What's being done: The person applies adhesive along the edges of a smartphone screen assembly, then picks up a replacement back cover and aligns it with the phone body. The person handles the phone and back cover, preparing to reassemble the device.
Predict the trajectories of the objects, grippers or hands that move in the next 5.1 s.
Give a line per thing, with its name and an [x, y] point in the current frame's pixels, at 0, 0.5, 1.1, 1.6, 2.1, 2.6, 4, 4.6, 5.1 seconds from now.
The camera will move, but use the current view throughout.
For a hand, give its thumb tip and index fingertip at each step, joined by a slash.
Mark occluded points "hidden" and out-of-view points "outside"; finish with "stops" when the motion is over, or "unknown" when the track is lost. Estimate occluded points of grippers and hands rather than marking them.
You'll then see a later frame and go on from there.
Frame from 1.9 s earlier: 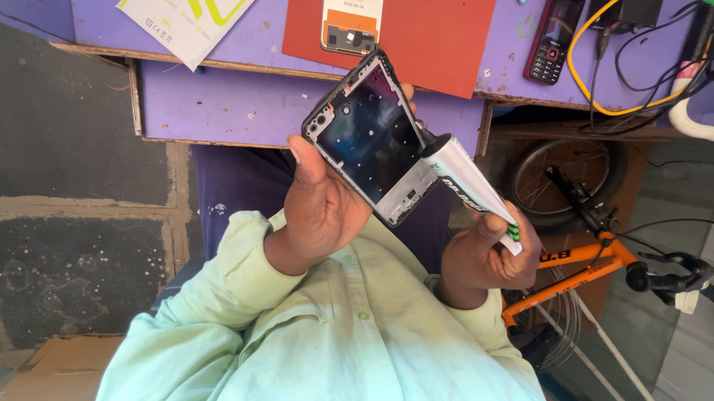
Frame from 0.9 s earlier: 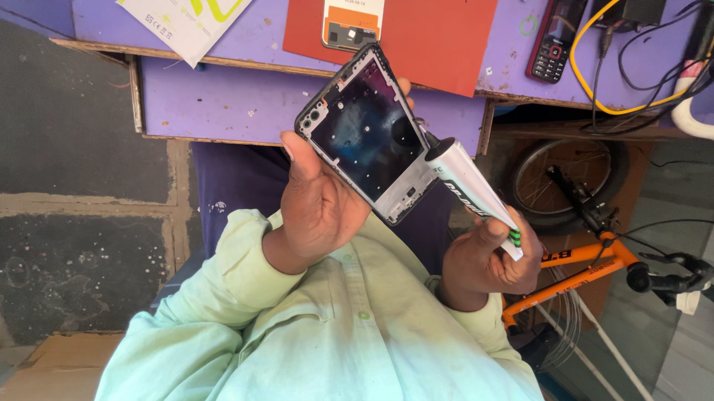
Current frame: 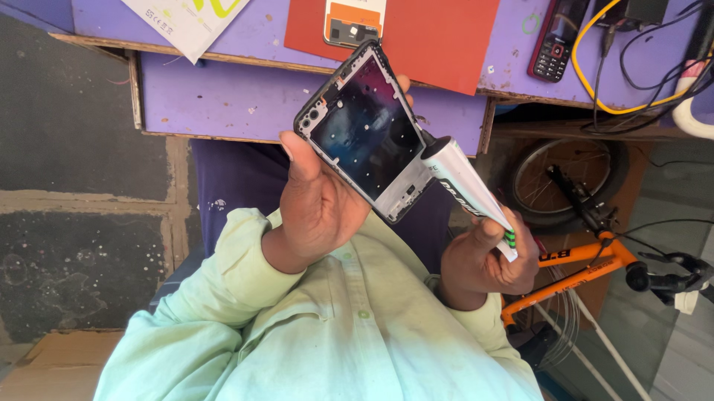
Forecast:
opened black smartphone frame: [366, 133] [358, 131] [349, 128] [341, 127] [334, 123] [334, 123] [335, 121] [332, 120] [327, 118]

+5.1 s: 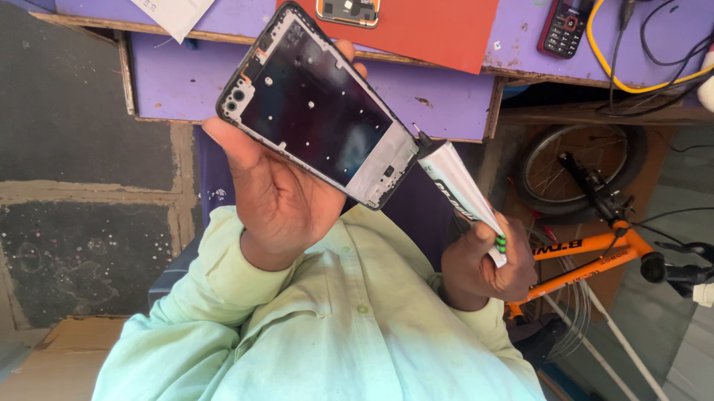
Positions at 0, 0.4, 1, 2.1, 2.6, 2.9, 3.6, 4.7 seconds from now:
opened black smartphone frame: [316, 107] [317, 108] [312, 106] [313, 104] [304, 100] [295, 99] stops
left hand: [211, 132]/[297, 71] [214, 132]/[300, 71] [209, 130]/[290, 73] [201, 118]/[274, 64] [193, 120]/[267, 63] [185, 130]/[257, 66] [183, 148]/[263, 73] [178, 152]/[258, 77]
right hand: [483, 225]/[507, 210] [478, 227]/[503, 212] [475, 228]/[499, 214] stops

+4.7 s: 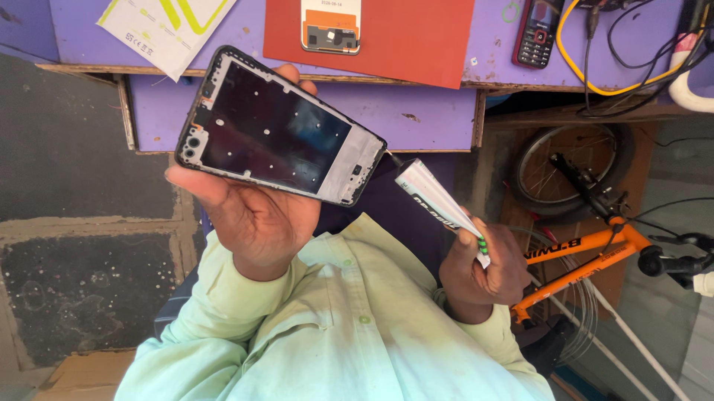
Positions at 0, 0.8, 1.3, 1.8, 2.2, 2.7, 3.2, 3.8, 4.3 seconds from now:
opened black smartphone frame: [279, 128] [280, 128] [280, 128] [270, 134] [226, 132] [210, 152] [209, 157] stops
white adhesive tube: [440, 204] [439, 209] [437, 212] [479, 214] [465, 195] [425, 211] stops
left hand: [174, 181]/[245, 106] [175, 179]/[246, 109] [176, 181]/[246, 108] [163, 181]/[234, 107] [124, 194]/[195, 109] [105, 237]/[184, 125] [96, 248]/[182, 127] [103, 245]/[194, 131] [107, 244]/[195, 131]
right hand: [465, 228]/[483, 218] [463, 230]/[481, 218] [462, 233]/[480, 223] [517, 223]/[506, 205] [474, 203]/[457, 192] [452, 239]/[457, 210] [456, 235]/[461, 205] stops

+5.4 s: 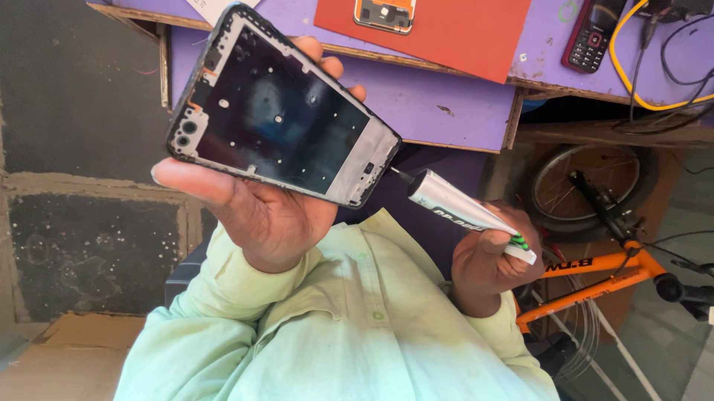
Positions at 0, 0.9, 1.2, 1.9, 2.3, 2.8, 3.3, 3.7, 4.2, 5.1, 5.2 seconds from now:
white adhesive tube: [464, 208] [463, 207] [461, 208] [457, 211] [456, 213] [455, 215] [455, 215] [456, 218] [450, 218] stops
right hand: [497, 239]/[493, 211] [495, 235]/[493, 209] [495, 236]/[493, 210] [488, 239]/[488, 211] [488, 239]/[488, 213] [486, 241]/[487, 215] [488, 241]/[489, 215] [487, 244]/[487, 216] [482, 244]/[483, 217] [484, 243]/[483, 217] [479, 244]/[478, 217]

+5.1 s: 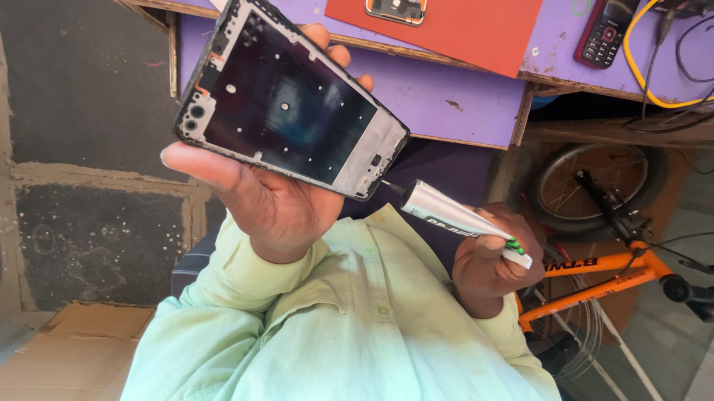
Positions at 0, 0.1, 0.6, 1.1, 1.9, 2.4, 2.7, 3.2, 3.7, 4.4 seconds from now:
white adhesive tube: [459, 217] [457, 219] [455, 219] [452, 220] [449, 224] [447, 225] stops
left hand: [171, 167]/[270, 70] [171, 165]/[268, 69] [173, 165]/[267, 68] [168, 155]/[265, 61] [164, 156]/[261, 63] [164, 155]/[260, 56] [163, 153]/[261, 59] [163, 152]/[262, 59] [167, 152]/[264, 58] [165, 149]/[258, 50]
right hand: [492, 241]/[492, 215] [487, 242]/[486, 214] [485, 242]/[485, 216] [482, 244]/[479, 218] [480, 248]/[480, 220] stops

